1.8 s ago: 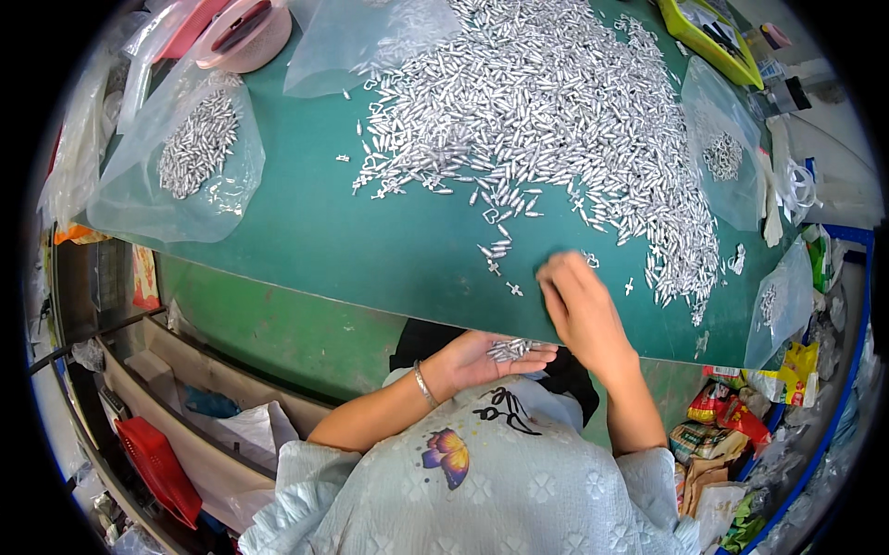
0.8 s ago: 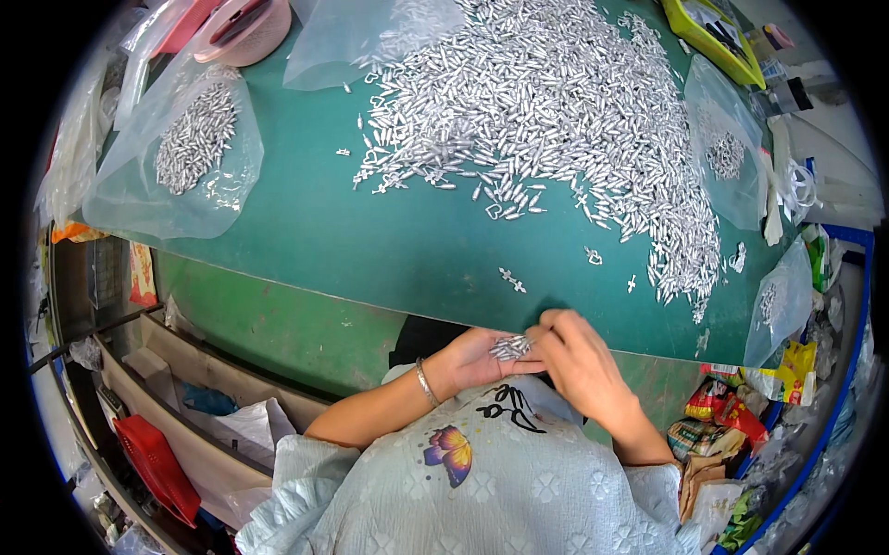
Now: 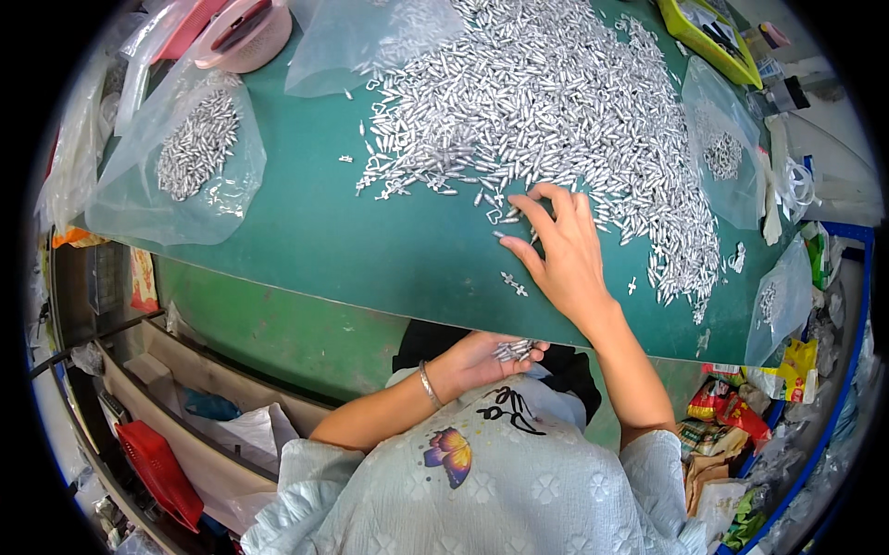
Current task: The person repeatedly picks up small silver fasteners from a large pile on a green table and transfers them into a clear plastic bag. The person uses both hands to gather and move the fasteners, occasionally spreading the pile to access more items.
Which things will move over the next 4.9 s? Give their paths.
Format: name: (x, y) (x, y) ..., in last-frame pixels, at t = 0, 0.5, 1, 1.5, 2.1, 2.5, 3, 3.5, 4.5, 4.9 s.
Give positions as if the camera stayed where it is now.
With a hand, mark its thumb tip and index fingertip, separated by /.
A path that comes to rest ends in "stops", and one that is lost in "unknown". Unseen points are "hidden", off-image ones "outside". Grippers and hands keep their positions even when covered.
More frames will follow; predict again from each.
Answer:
handful of silver fasteners: (514, 351) (513, 351) (521, 350) (524, 350) (520, 349) (522, 350) (513, 348) (367, 344) hidden hidden
large pile of silver fasteners: (549, 115) (549, 115) (549, 115) (549, 115) (549, 115) (549, 115) (549, 115) (549, 115) (548, 81) (556, 97)
left hand: (524, 331)/(540, 333) (525, 328)/(548, 333) (523, 313)/(551, 327) (523, 314)/(555, 330) (521, 314)/(547, 328) (523, 315)/(548, 330) (516, 318)/(540, 326) (362, 313)/(397, 314) (503, 105)/(515, 74) (493, 173)/(515, 135)
right hand: (515, 238)/(520, 208) (542, 278)/(546, 261) (544, 328)/(550, 315) (557, 307)/(562, 299) (521, 256)/(524, 235) (520, 260)/(520, 244) (528, 366)/(523, 354) (554, 318)/(554, 313) (530, 126)/(541, 83) (508, 198)/(526, 144)

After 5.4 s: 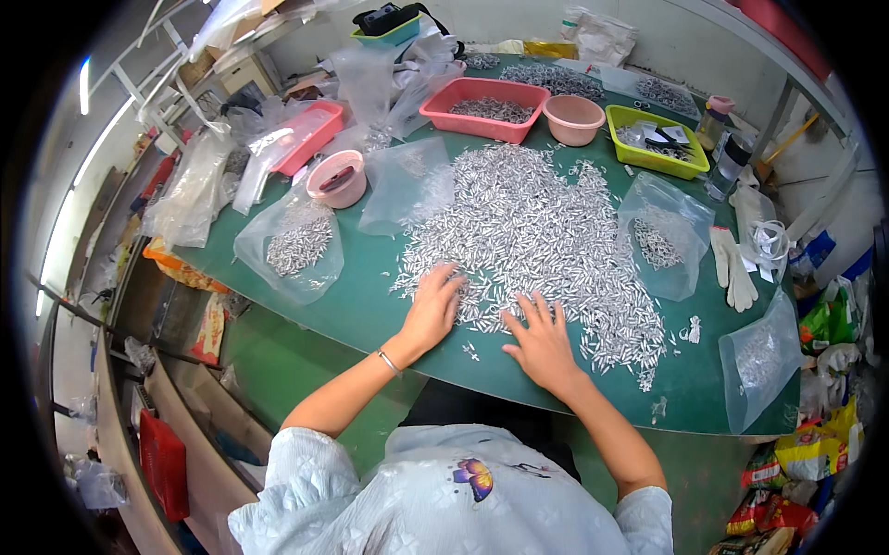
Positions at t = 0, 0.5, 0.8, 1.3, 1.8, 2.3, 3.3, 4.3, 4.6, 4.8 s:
left hand: (456, 300)/(463, 275) (490, 323)/(462, 279) (484, 313)/(474, 278) (503, 378)/(522, 350) (445, 344)/(465, 326) (442, 336)/(457, 318) (476, 375)/(507, 389) (483, 379)/(518, 399) stops
right hand: (506, 349)/(505, 313) (511, 342)/(511, 307) (504, 328)/(505, 298) (550, 325)/(552, 301) (532, 333)/(532, 313) (493, 355)/(490, 331) (476, 393)/(478, 375) (497, 345)/(483, 324) (494, 360)/(487, 339) (504, 383)/(498, 362)

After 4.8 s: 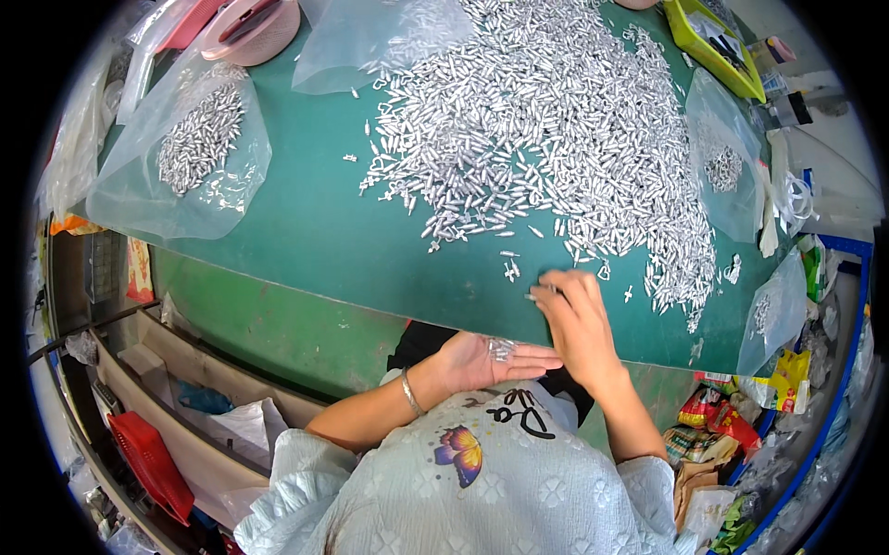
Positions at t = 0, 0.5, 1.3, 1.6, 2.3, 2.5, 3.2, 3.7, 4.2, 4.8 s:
handful of silver fasteners: (500, 350) (499, 348) (475, 341) (354, 370) (295, 324) (314, 336) (314, 306) (320, 306) (416, 357) (446, 356)
left hand: (501, 302)/(546, 329) (500, 300)/(544, 328) (475, 302)/(517, 322) (362, 316)/(384, 329) (268, 287)/(296, 296) (296, 301)/(313, 300) (297, 282)/(304, 282) (307, 281)/(311, 289) (412, 321)/(432, 331) (447, 322)/(468, 342)
right hand: (542, 317)/(535, 292) (516, 262)/(510, 242) (511, 327)/(509, 311) (545, 274)/(544, 265) (351, 321)/(336, 314) (302, 327)/(283, 312) (265, 190)/(270, 175) (276, 181)/(276, 169) (422, 329)/(402, 313) (557, 234)/(561, 212)

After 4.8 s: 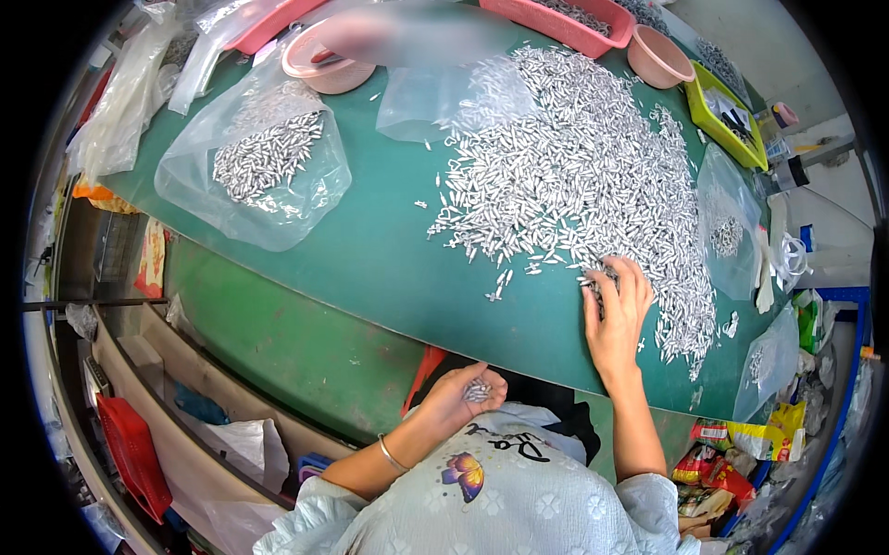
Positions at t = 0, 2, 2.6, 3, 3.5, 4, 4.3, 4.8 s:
left hand: (480, 362)/(498, 382) (500, 371)/(520, 383) (500, 365)/(493, 378) (505, 365)/(525, 382) (479, 350)/(507, 362) (486, 358)/(515, 368) (508, 367)/(517, 381) (506, 362)/(507, 378)
right hand: (586, 292)/(592, 274) (519, 341)/(516, 320) (537, 275)/(542, 257) (515, 321)/(513, 310) (491, 408)/(481, 394) (499, 399)/(495, 390) (465, 307)/(462, 278) (551, 259)/(557, 235)

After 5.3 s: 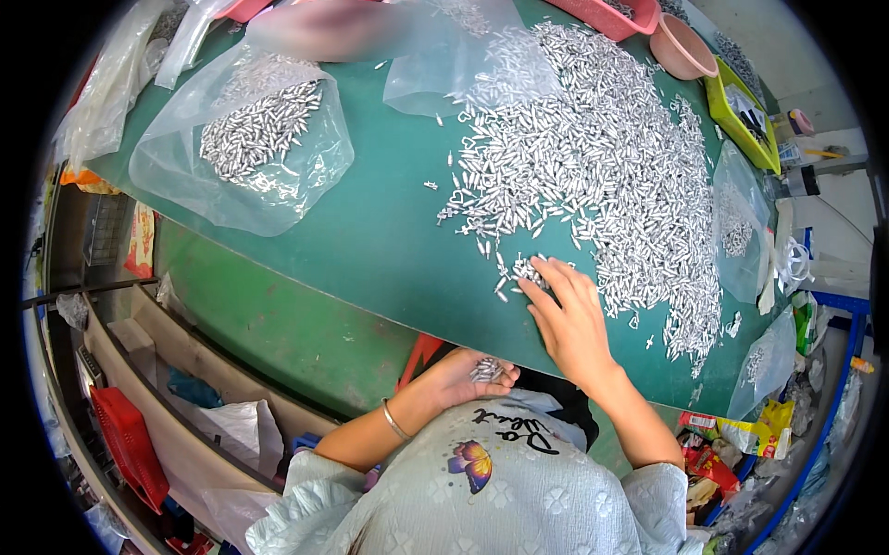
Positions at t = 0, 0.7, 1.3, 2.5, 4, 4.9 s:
handful of silver fasteners: (486, 370) (483, 370) (487, 372) (460, 369) (490, 378) (482, 374)
left hand: (498, 344)/(507, 365) (494, 346)/(510, 364) (498, 352)/(512, 368) (472, 346)/(493, 362) (509, 356)/(522, 370) (491, 354)/(509, 366)
right hand: (533, 309)/(524, 283) (518, 325)/(518, 307) (529, 313)/(524, 291) (506, 304)/(500, 279) (542, 300)/(539, 281) (496, 323)/(498, 304)

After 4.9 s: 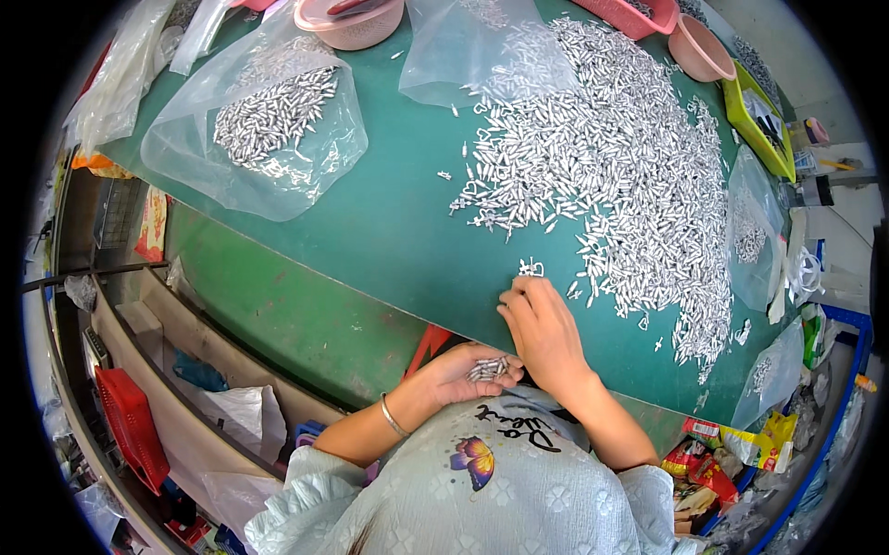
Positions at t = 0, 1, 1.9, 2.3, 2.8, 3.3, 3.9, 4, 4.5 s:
handful of silver fasteners: (488, 369) (495, 376) (501, 378) (321, 215) hidden hidden hidden hidden hidden
large pile of silver fasteners: (606, 162) (606, 162) (606, 162) (606, 162) (606, 162) (606, 162) (624, 167) stops
left hand: (498, 349)/(515, 362) (502, 353)/(522, 364) (513, 358)/(523, 373) (307, 178)/(328, 163) (342, 168)/(337, 134) (277, 113)/(266, 82) (532, 336)/(552, 303) (527, 302)/(542, 268) (554, 303)/(575, 259)
right hand: (503, 318)/(506, 298) (521, 393)/(517, 373) (550, 367)/(553, 358) (551, 357)/(552, 353) (601, 296)/(622, 267) (569, 289)/(590, 247) (563, 308)/(572, 268) (596, 292)/(622, 256) (564, 279)/(584, 239)

